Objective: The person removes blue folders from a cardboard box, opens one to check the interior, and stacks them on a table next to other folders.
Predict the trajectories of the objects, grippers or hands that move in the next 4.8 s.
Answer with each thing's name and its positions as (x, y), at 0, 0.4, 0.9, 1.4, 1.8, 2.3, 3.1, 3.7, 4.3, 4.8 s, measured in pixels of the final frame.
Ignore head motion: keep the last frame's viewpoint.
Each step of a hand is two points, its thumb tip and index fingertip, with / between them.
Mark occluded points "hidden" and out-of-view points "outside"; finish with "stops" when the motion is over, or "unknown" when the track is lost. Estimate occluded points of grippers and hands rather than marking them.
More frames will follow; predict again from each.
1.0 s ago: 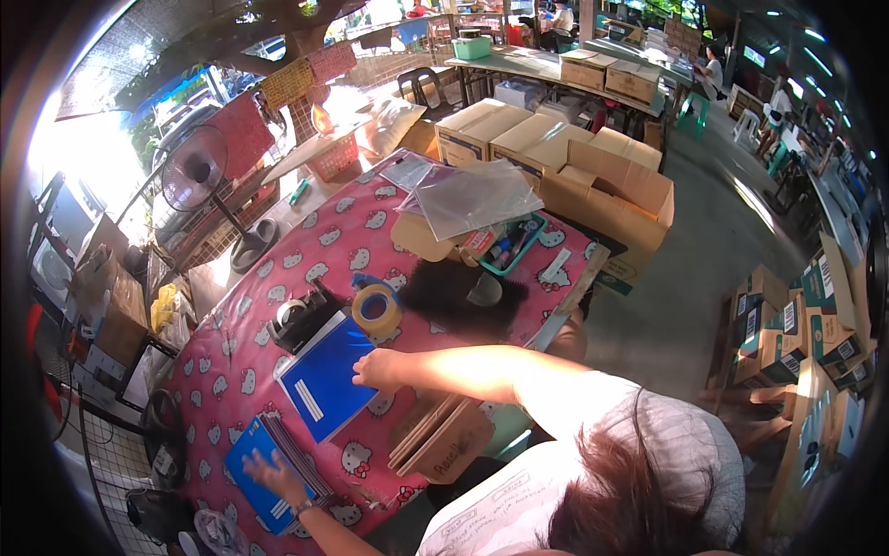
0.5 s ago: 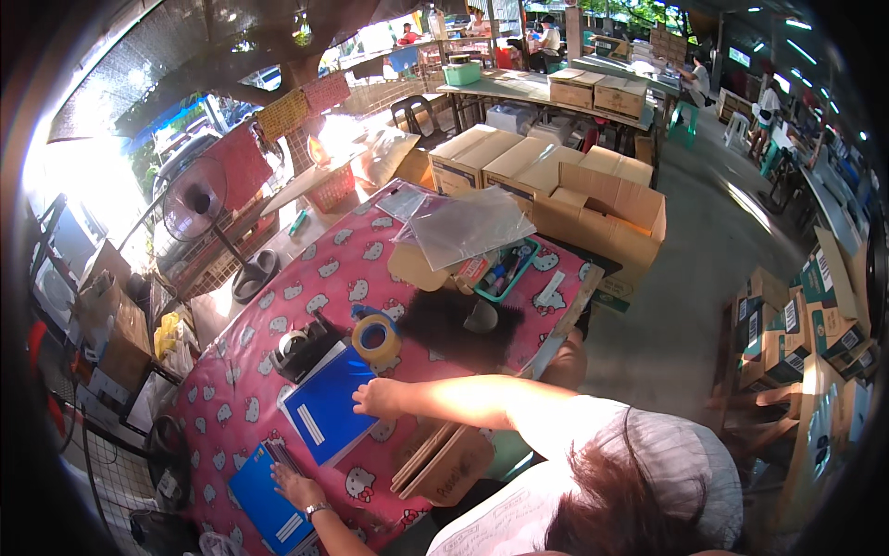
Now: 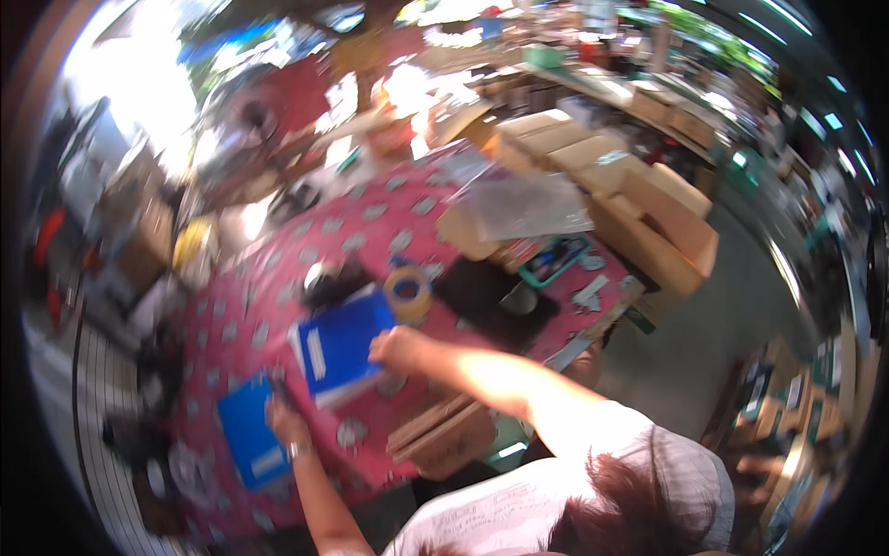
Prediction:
stack of dark blue spiral notebooks: (344, 343) (344, 343) (344, 343) (370, 330) (351, 338) (329, 361) (369, 326) (418, 391) (435, 411) (452, 423)
left hand: (287, 407)/(275, 389) (256, 430)/(239, 434) (261, 443)/(241, 443) (342, 357)/(318, 353) (330, 364)/(305, 362) (294, 364)/(288, 355) (327, 359)/(311, 351) (358, 417)/(341, 401) (387, 422)/(361, 412) (447, 408)/(435, 380)
right hand: (387, 365)/(382, 359) (398, 366)/(397, 350) (392, 360)/(393, 350) (405, 325)/(423, 304) (383, 322)/(386, 317) (347, 335)/(351, 325) (415, 334)/(402, 308) (465, 402)/(461, 370) (464, 422)/(454, 389) (459, 412)/(453, 399)

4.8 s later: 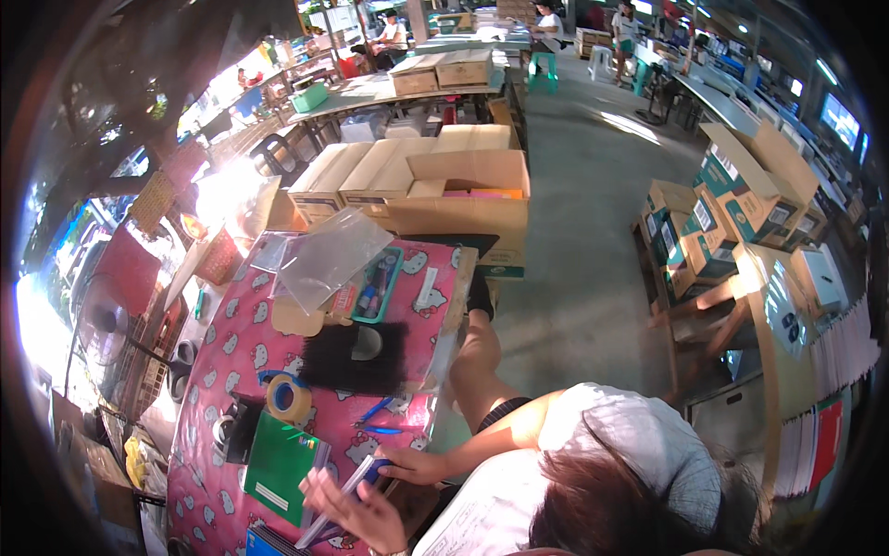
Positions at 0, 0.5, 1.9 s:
left hand: (350, 484)/(319, 472) (386, 461)/(367, 457) (386, 456)/(364, 457)
right hand: (381, 473)/(372, 465) (354, 406)/(340, 386) (386, 333)/(384, 322)

